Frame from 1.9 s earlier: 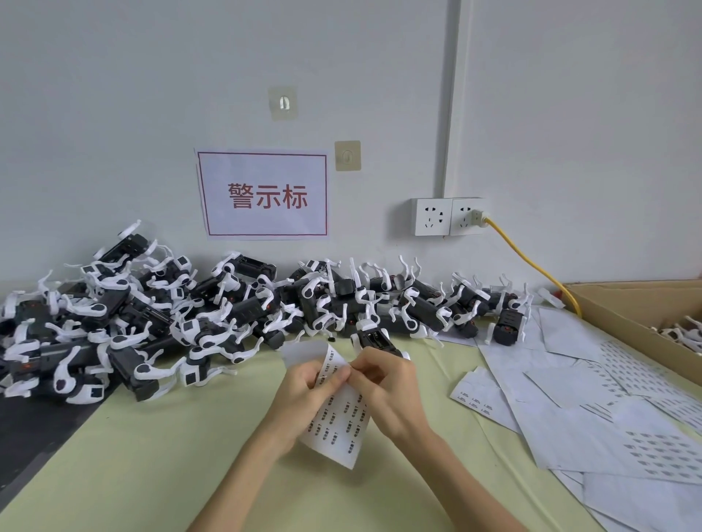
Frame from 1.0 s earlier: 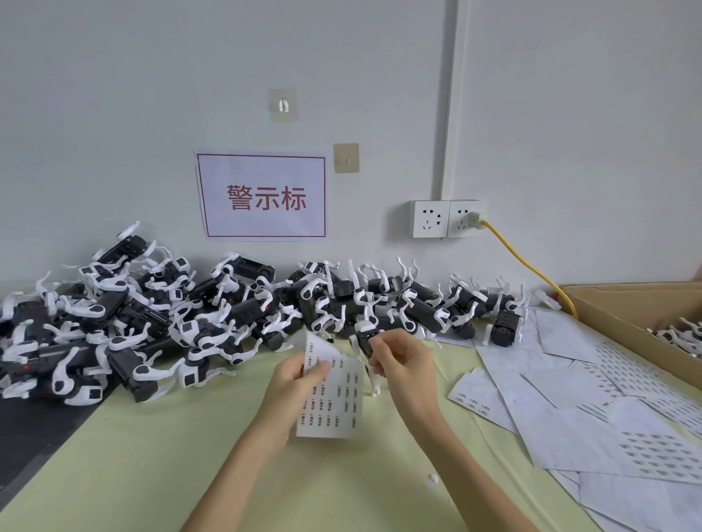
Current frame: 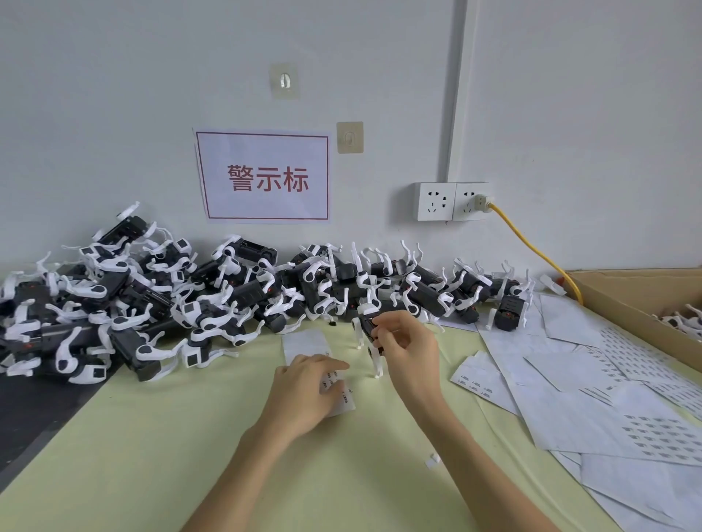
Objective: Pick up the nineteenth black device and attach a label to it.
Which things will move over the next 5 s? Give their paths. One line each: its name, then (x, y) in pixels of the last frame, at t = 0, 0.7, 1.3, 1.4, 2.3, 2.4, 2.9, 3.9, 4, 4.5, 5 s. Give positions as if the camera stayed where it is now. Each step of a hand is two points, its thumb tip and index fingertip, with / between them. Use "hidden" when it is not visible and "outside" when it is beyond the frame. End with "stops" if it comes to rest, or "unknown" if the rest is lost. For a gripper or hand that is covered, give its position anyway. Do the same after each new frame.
white sticker sheet with printed labels: (313, 360) (294, 368) (288, 345) stops
small printed label: (373, 322) (367, 337) (367, 338) (367, 338) (343, 346) stops
left hand: (338, 376)/(349, 359) (349, 386)/(356, 385) (349, 379)/(349, 381) (349, 376)/(349, 379) (335, 346)/(340, 345) (337, 347)/(343, 345) (337, 353)/(346, 343) (341, 358)/(339, 357) (343, 364)/(341, 363) (339, 350)/(340, 354) (337, 348)/(338, 346)
right hand: (386, 334)/(373, 327) (381, 344)/(366, 340) (380, 345)/(365, 342) (380, 345)/(365, 342) (347, 348)/(341, 355) (347, 350)/(342, 354) (348, 351)/(335, 354) (347, 346)/(337, 337) (343, 350)/(336, 346) (347, 349)/(340, 350) (349, 349)/(342, 348)

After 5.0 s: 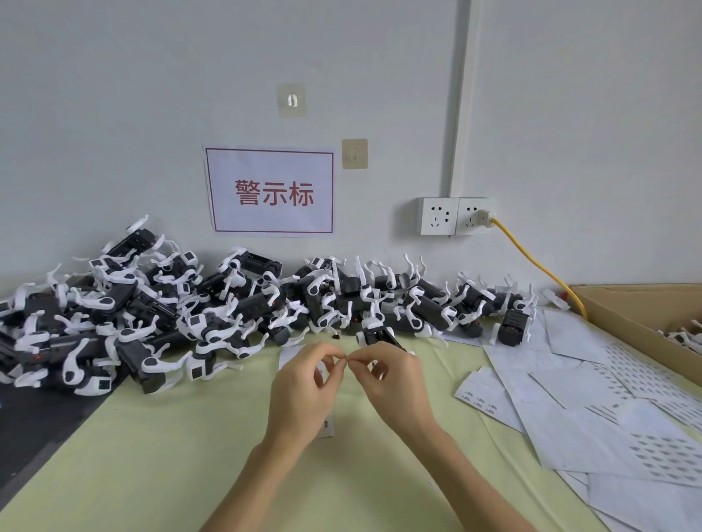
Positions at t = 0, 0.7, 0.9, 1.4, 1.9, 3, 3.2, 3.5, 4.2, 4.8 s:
black robot dog device with white legs: (382, 338) (382, 338) (382, 338) (386, 343) (377, 333) (345, 354) (348, 356) (358, 359) (364, 361) (365, 359)
small printed label: (346, 358) (353, 363) (371, 348) (389, 320) (407, 291) (386, 340) (375, 341) (373, 349) (378, 352) (379, 351)
left hand: (341, 363)/(342, 361) (343, 367)/(354, 363) (345, 374)/(358, 348) (350, 360)/(364, 350) (388, 359)/(402, 312) (341, 341)/(363, 356) (346, 341)/(368, 358) (358, 347)/(376, 350) (365, 350)/(373, 336) (368, 353)/(373, 335)
right hand: (353, 363)/(346, 363) (356, 365)/(357, 366) (378, 351)/(374, 353) (379, 362)/(411, 323) (399, 340)/(409, 297) (389, 348)/(386, 347) (380, 345)/(376, 351) (375, 349)/(374, 359) (381, 350)/(380, 359) (382, 348)/(382, 357)

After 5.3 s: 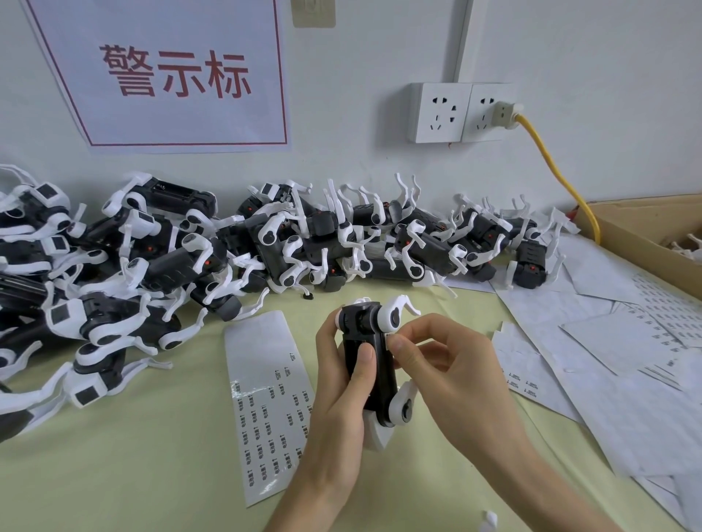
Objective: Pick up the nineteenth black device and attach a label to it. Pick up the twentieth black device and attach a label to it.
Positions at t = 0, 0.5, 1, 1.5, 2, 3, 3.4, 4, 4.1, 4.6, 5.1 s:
black robot dog device with white legs: (370, 365) (368, 366) (369, 377) (369, 378) (353, 372) (613, 208) hidden hidden hidden hidden hidden
black robot dog device with white legs: (171, 269) (171, 269) (171, 269) (171, 269) (171, 269) (171, 269) (171, 269) (177, 268) (176, 271) (321, 282) (279, 362)
small printed label: (388, 342) (385, 343) (378, 343) (371, 343) (363, 343) hidden hidden hidden hidden hidden hidden
left hand: (372, 349)/(371, 310) (369, 345)/(371, 310) (368, 348)/(381, 321) (369, 352)/(383, 322) (347, 351)/(371, 328) (325, 359)/(341, 353) (357, 367)/(376, 376) (317, 360)/(339, 386) (317, 364)/(332, 375) (292, 348)/(328, 328) (252, 350)/(317, 343)
right hand: (393, 336)/(395, 354) (385, 340)/(402, 367) (375, 348)/(391, 374) (379, 359)/(396, 377) (394, 337)/(409, 354) (642, 241)/(558, 233) (545, 278)/(512, 263) (198, 275)/(187, 234) (213, 271)/(189, 242) (367, 307)/(349, 276) (304, 443)/(285, 375)

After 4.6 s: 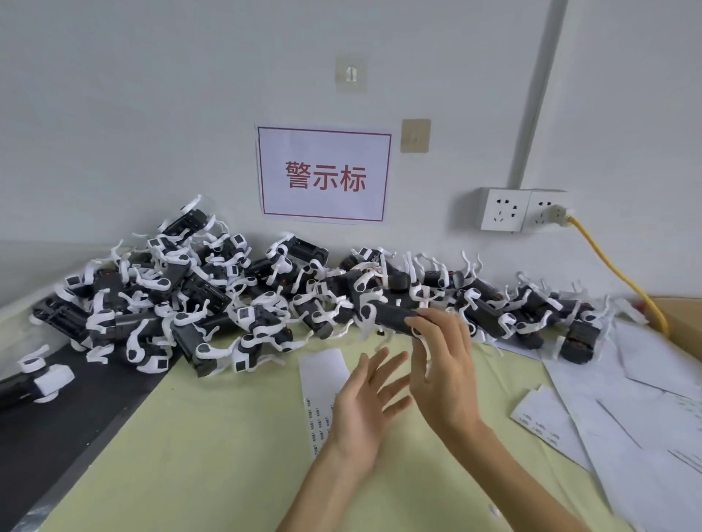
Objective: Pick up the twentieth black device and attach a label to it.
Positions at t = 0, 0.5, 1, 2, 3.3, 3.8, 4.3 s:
white sticker sheet with printed labels: (325, 397) (325, 397) (325, 397) (325, 397) (381, 397) (388, 409) (388, 413)
black robot dog device with white legs: (397, 318) (365, 363) (395, 373) (382, 356) (451, 355) stops
left hand: (375, 354)/(397, 352) (351, 350)/(389, 359) (404, 366)/(407, 351) (371, 354)/(396, 351) (391, 384)/(374, 359) (399, 388)/(406, 386) (399, 385)/(397, 400)
right hand: (425, 340)/(416, 316) (376, 408)/(370, 367) (392, 405)/(387, 346) (397, 387)/(395, 354) (406, 388)/(402, 370) (406, 388)/(404, 374) (412, 386)/(409, 384)

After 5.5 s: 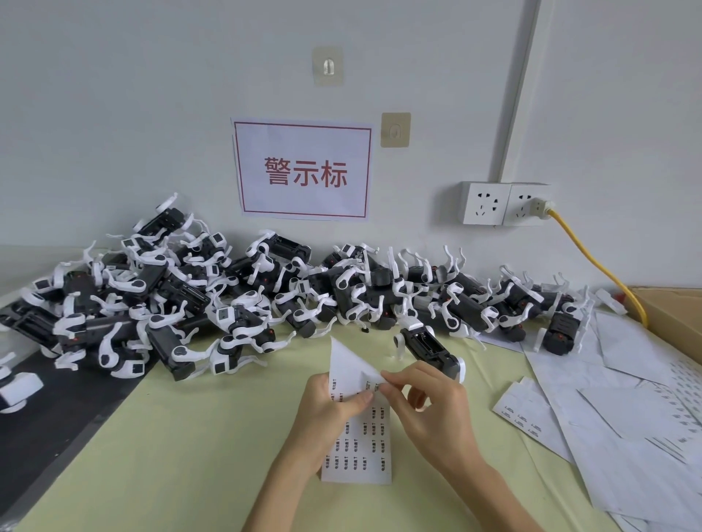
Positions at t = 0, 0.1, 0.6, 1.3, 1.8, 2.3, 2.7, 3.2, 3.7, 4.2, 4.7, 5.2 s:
white sticker sheet with printed labels: (358, 408) (355, 407) (359, 405) (366, 421) stops
black robot dog device with white legs: (430, 350) (430, 350) (430, 350) (430, 350) (430, 350) (430, 350) (430, 350) (428, 346) (389, 392) (383, 385) (384, 386) (388, 386)
small printed label: (380, 380) (379, 379) (390, 375) (382, 373) (379, 383) (385, 379) (399, 371) (451, 339) (412, 336) (444, 340) (396, 371) (397, 368)
left hand: (374, 393)/(376, 391) (371, 392)/(373, 391) (375, 398)/(382, 397) (372, 376)/(379, 361) (374, 382)/(382, 376) (373, 384)/(390, 375) (367, 383)/(369, 349) (351, 366)/(357, 359) (370, 366)/(396, 398) (396, 397)/(400, 386) (396, 403)/(393, 380) (406, 406)/(394, 379)
right hand: (383, 385)/(381, 377) (382, 387)/(380, 378) (393, 377)/(392, 383) (391, 387)/(385, 347) (383, 384)/(379, 360) (389, 383)/(388, 381) (399, 375)/(403, 374) (420, 363)/(455, 331) (422, 363)/(408, 341) (443, 347)/(442, 350) (397, 367)/(398, 379) (400, 365)/(401, 378)

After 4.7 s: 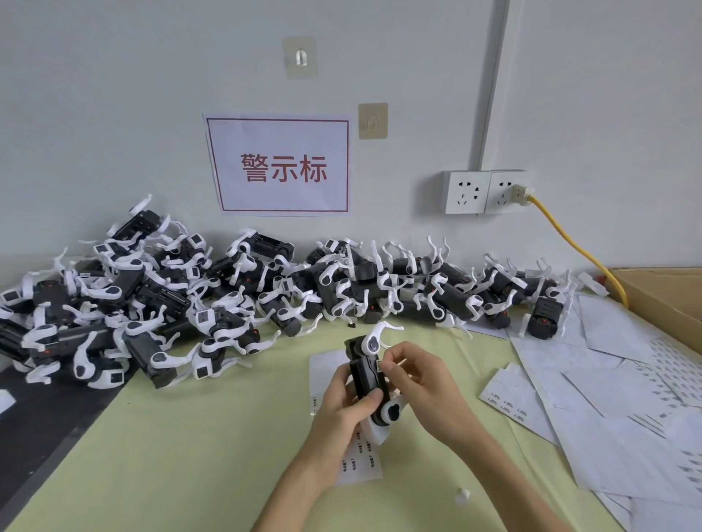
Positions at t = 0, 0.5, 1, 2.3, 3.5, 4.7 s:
black robot dog device with white legs: (370, 381) (373, 381) (375, 382) (379, 389) (377, 387) (375, 349)
left hand: (382, 397)/(379, 374) (392, 400)/(380, 373) (397, 402)/(381, 374) (391, 406)/(401, 376) (392, 400)/(400, 381) (337, 358)/(355, 357)
right hand: (382, 361)/(383, 373) (385, 359)/(386, 372) (387, 359)/(388, 372) (382, 369)/(400, 380) (381, 364)/(393, 379) (410, 346)/(393, 339)

